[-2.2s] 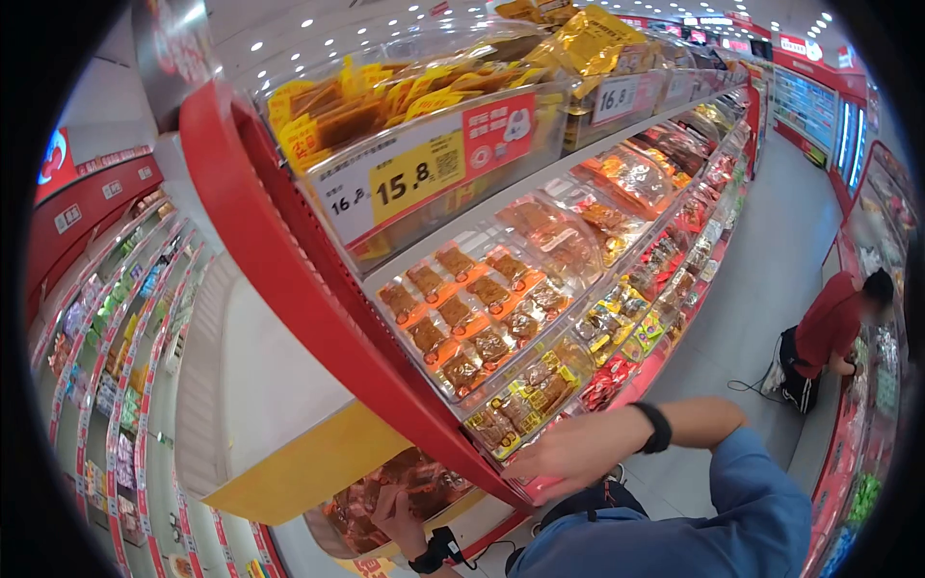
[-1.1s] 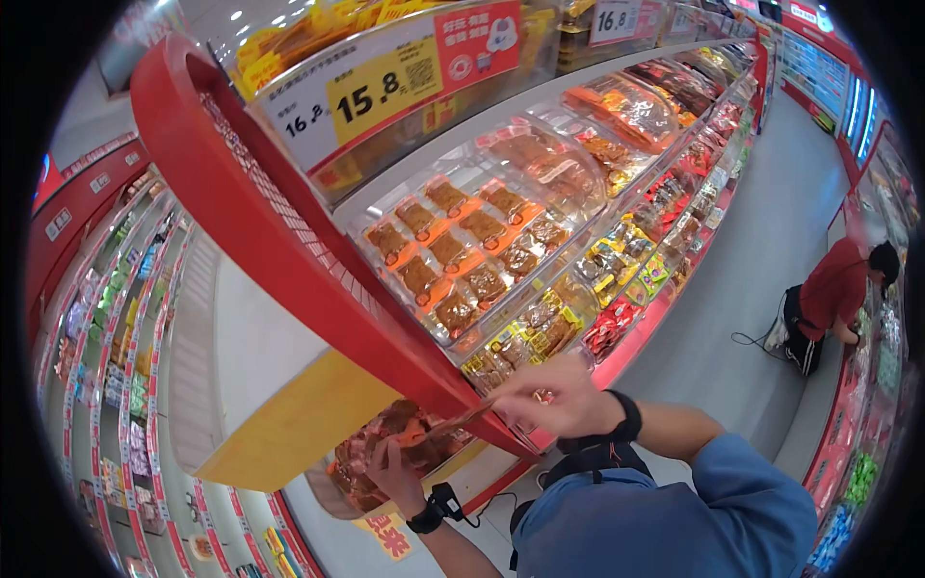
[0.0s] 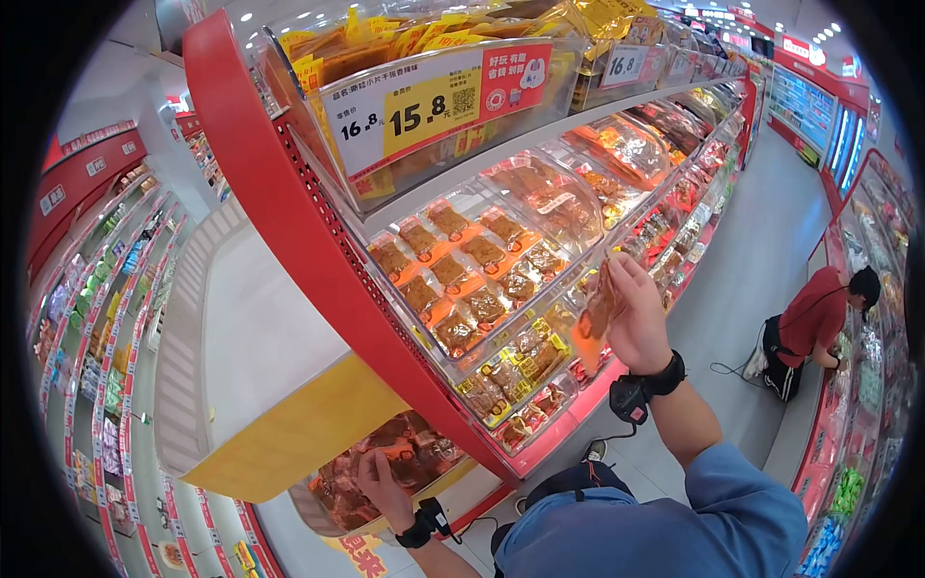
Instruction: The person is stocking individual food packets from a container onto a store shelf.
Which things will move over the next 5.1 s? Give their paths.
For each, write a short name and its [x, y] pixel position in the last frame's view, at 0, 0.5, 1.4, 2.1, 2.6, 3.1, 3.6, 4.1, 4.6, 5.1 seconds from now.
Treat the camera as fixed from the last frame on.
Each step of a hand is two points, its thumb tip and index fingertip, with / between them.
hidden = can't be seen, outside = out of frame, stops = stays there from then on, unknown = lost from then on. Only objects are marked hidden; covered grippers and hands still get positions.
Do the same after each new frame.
orange dried tofu packet: [597, 314] [629, 310] [591, 332] [567, 252] [486, 196] [485, 200] [485, 204] [484, 208] [479, 206] [475, 204]
right hand: [618, 262]/[607, 261] [622, 293]/[610, 289] [602, 316]/[571, 288] [584, 257]/[571, 229] [484, 185]/[477, 192] [471, 188]/[468, 190] [475, 201]/[461, 189] [487, 217]/[475, 204] [481, 215]/[480, 208] [501, 237]/[497, 224]

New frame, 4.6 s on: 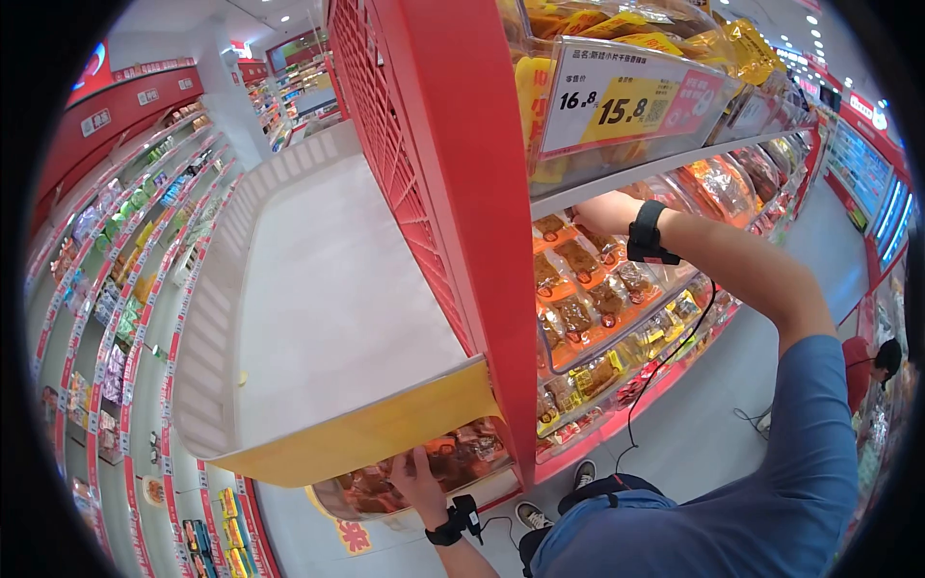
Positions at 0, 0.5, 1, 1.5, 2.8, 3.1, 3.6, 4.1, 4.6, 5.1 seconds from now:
orange dried tofu packet: hidden hidden [479, 472] [485, 465] [615, 430] [628, 444] [612, 419] [637, 402] [596, 275] [552, 287]
orange dried tofu packet: hidden hidden hidden hidden hidden hidden [636, 415] [653, 404] [630, 268] [585, 274]
left hand: [417, 448]/[420, 447] [422, 447]/[426, 446] [455, 471]/[457, 466] [475, 499]/[468, 470] [605, 465]/[591, 424] [613, 477]/[611, 437] [631, 438]/[615, 415] [624, 463]/[621, 426] [442, 451]/[428, 430] [453, 456]/[431, 436]
right hand: [579, 219]/[576, 211] [618, 252]/[612, 236] [516, 507]/[500, 460] [499, 504]/[492, 482] [629, 438]/[629, 391] [646, 459]/[633, 420] [641, 437]/[639, 406] [643, 429]/[646, 385] [623, 280]/[615, 293] [538, 284]/[550, 278]

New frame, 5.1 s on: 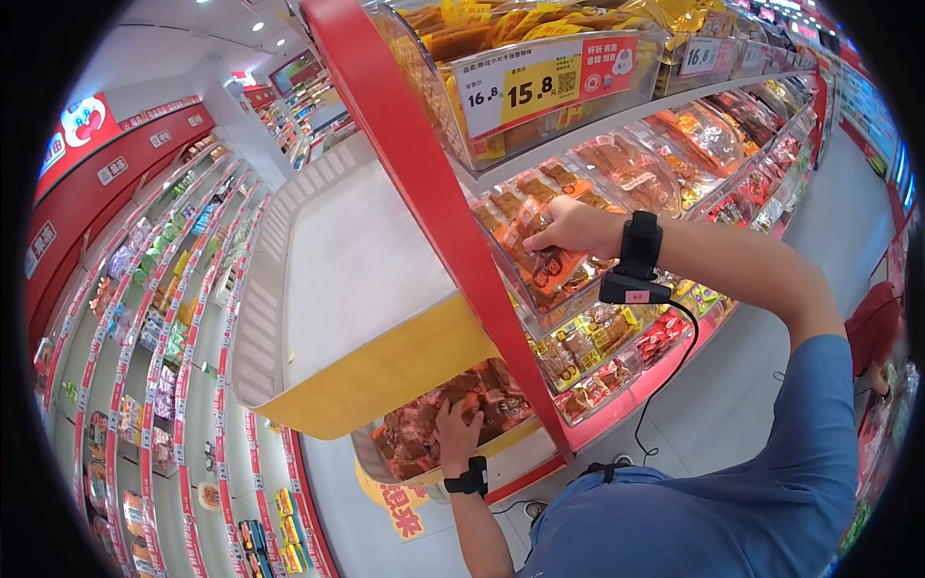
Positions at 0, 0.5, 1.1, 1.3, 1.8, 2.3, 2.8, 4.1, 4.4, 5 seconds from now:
orange dried tofu packet: [538, 246] [538, 280] stops
orange dried tofu packet: [568, 231] [563, 234] [559, 252] [560, 253] [563, 254] stops
orange dried tofu packet: hidden hidden hidden hidden hidden hidden hidden [548, 429] [558, 403] [548, 393]
orange dried tofu packet: hidden hidden hidden hidden hidden hidden hidden [564, 451] [570, 421] [544, 404]
left hand: [482, 417]/[462, 400] [481, 416]/[463, 402] [475, 418]/[458, 410] [476, 419]/[465, 417] [469, 425]/[464, 425] [464, 423]/[466, 425] [435, 419]/[436, 416] [482, 492]/[482, 444] [569, 446]/[550, 412] [569, 426]/[541, 398]
right hand: [525, 244]/[538, 239] [543, 234]/[563, 234] [571, 252]/[580, 251] [574, 245]/[583, 251] [577, 240]/[583, 239] [577, 249]/[585, 237] [591, 256]/[577, 245] [558, 430]/[528, 422] [569, 420]/[542, 411] [562, 405]/[563, 392]

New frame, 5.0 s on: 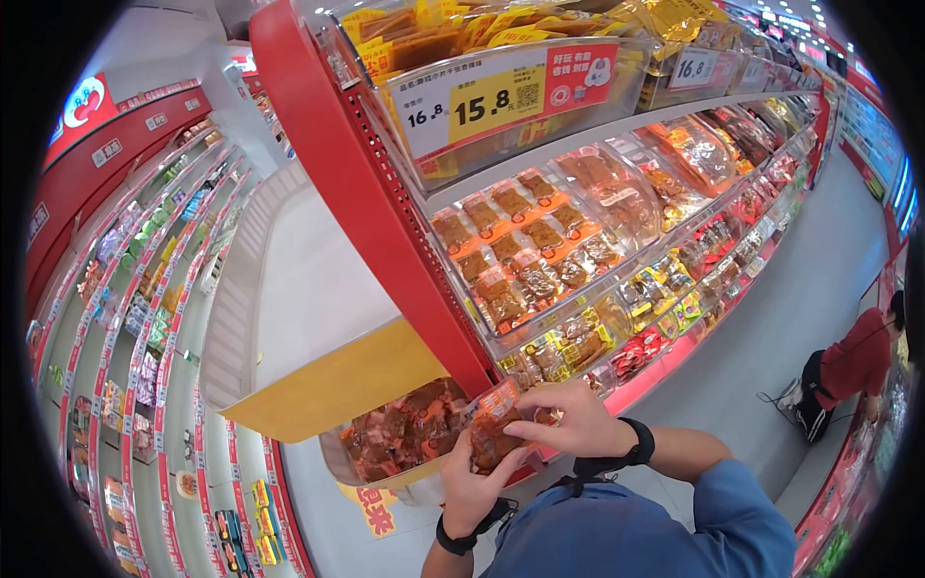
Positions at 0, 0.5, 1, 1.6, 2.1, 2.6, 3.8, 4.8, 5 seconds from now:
orange dried tofu packet: [502, 416] [573, 225] [566, 245] [567, 258] stops
orange dried tofu packet: [494, 428] [477, 435] [498, 433] [503, 427] [509, 406] [552, 380] [592, 240] [585, 249] [585, 249]
orange dried tofu packet: hidden hidden hidden hidden hidden [500, 427] [456, 422] [441, 436] [468, 438]
left hand: [520, 451]/[494, 421] [488, 450]/[480, 431] [507, 445]/[497, 423] [507, 433]/[500, 415] [513, 427]/[506, 394] [516, 427]/[507, 406] [469, 432]/[444, 405] [428, 424]/[428, 417] [464, 433]/[460, 421]
right hand: [512, 432]/[515, 417] [584, 242]/[592, 227] [567, 243]/[579, 232] [569, 240]/[587, 231] [586, 199]/[591, 206] [564, 381]/[559, 364] [589, 214]/[592, 216] [613, 235]/[612, 239] [545, 419]/[534, 402]

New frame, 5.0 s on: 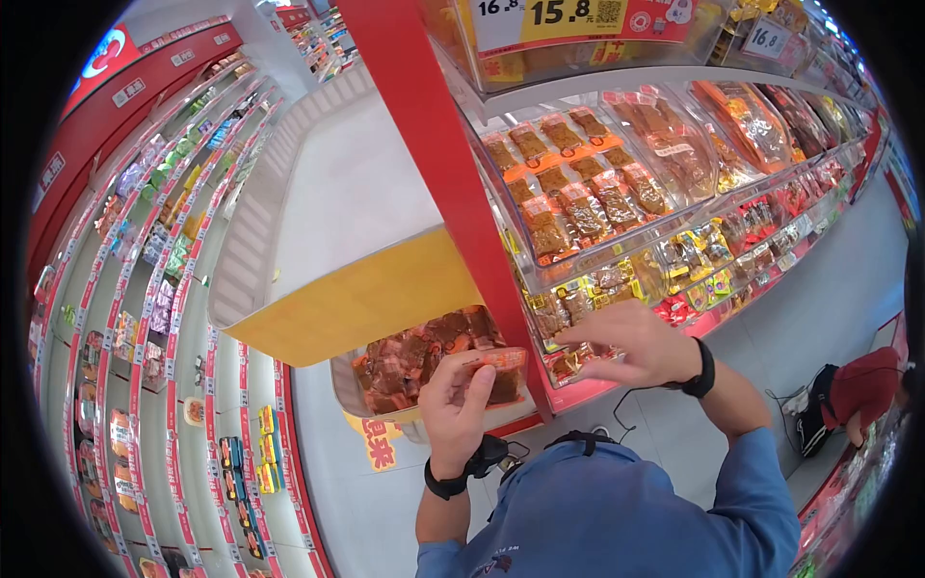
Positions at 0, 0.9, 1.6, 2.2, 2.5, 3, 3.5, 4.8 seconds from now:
orange dried tofu packet: [491, 377] [554, 178] [540, 190] [522, 188] stops
orange dried tofu packet: hidden hidden hidden hidden hidden hidden [439, 378] [571, 332]
left hand: [491, 370]/[489, 356] [445, 371]/[404, 346] [439, 370]/[399, 348] [433, 376]/[417, 346] [425, 368]/[417, 348] [418, 346]/[411, 346] [410, 378]/[409, 380] [570, 362]/[562, 342]
right hand: [582, 366]/[572, 344] [551, 161]/[567, 172] [550, 184]/[560, 176] [650, 186]/[661, 187] [647, 183]/[657, 189] [653, 178]/[662, 187] [638, 264]/[634, 257] [589, 351]/[578, 311]

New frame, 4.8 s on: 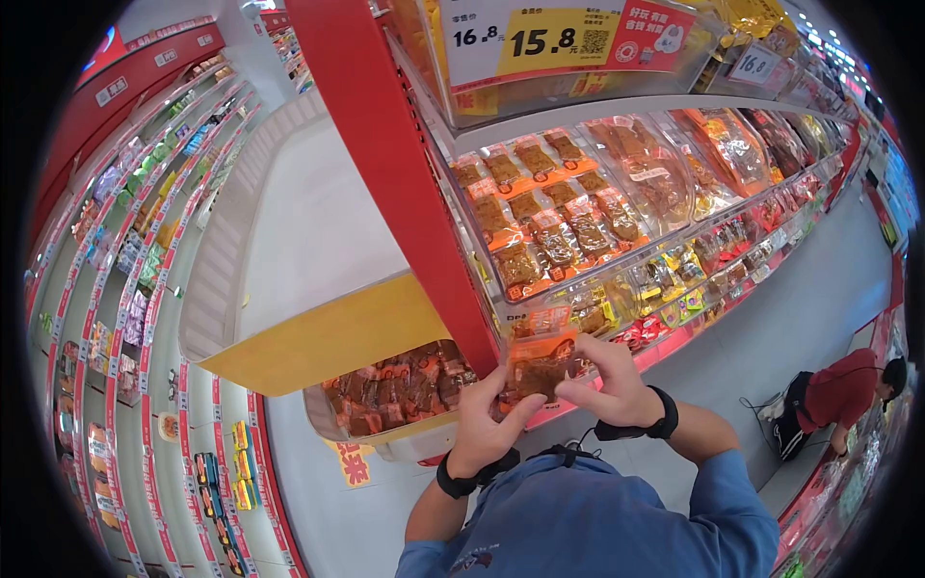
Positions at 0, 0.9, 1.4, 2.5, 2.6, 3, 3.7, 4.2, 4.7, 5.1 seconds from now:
orange dried tofu packet: [541, 367] [552, 389] [550, 412] [526, 198] stops
orange dried tofu packet: hidden [516, 387] [511, 375] [383, 431] [387, 427] [417, 423] [518, 370] [579, 162] [557, 179] [560, 194]
orange dried tofu packet: hidden hidden hidden [400, 457] [402, 454] [428, 440] [491, 380] [427, 457] [394, 477] [415, 449]
left hand: [540, 396]/[532, 375] [505, 415]/[495, 413] [503, 419]/[495, 406] [385, 472]/[373, 453] [387, 468]/[376, 448] [417, 467]/[395, 440] [511, 430]/[502, 402] [392, 468]/[374, 442] [358, 478]/[352, 460] [370, 459]/[377, 434]
right hand: [559, 387]/[548, 347] [574, 387]/[574, 328] [552, 434]/[543, 409] [537, 193]/[545, 193] [541, 194]/[548, 194] [558, 204]/[561, 214] [527, 416]/[523, 407] [576, 164]/[588, 167] [555, 185]/[572, 185] [570, 200]/[592, 210]

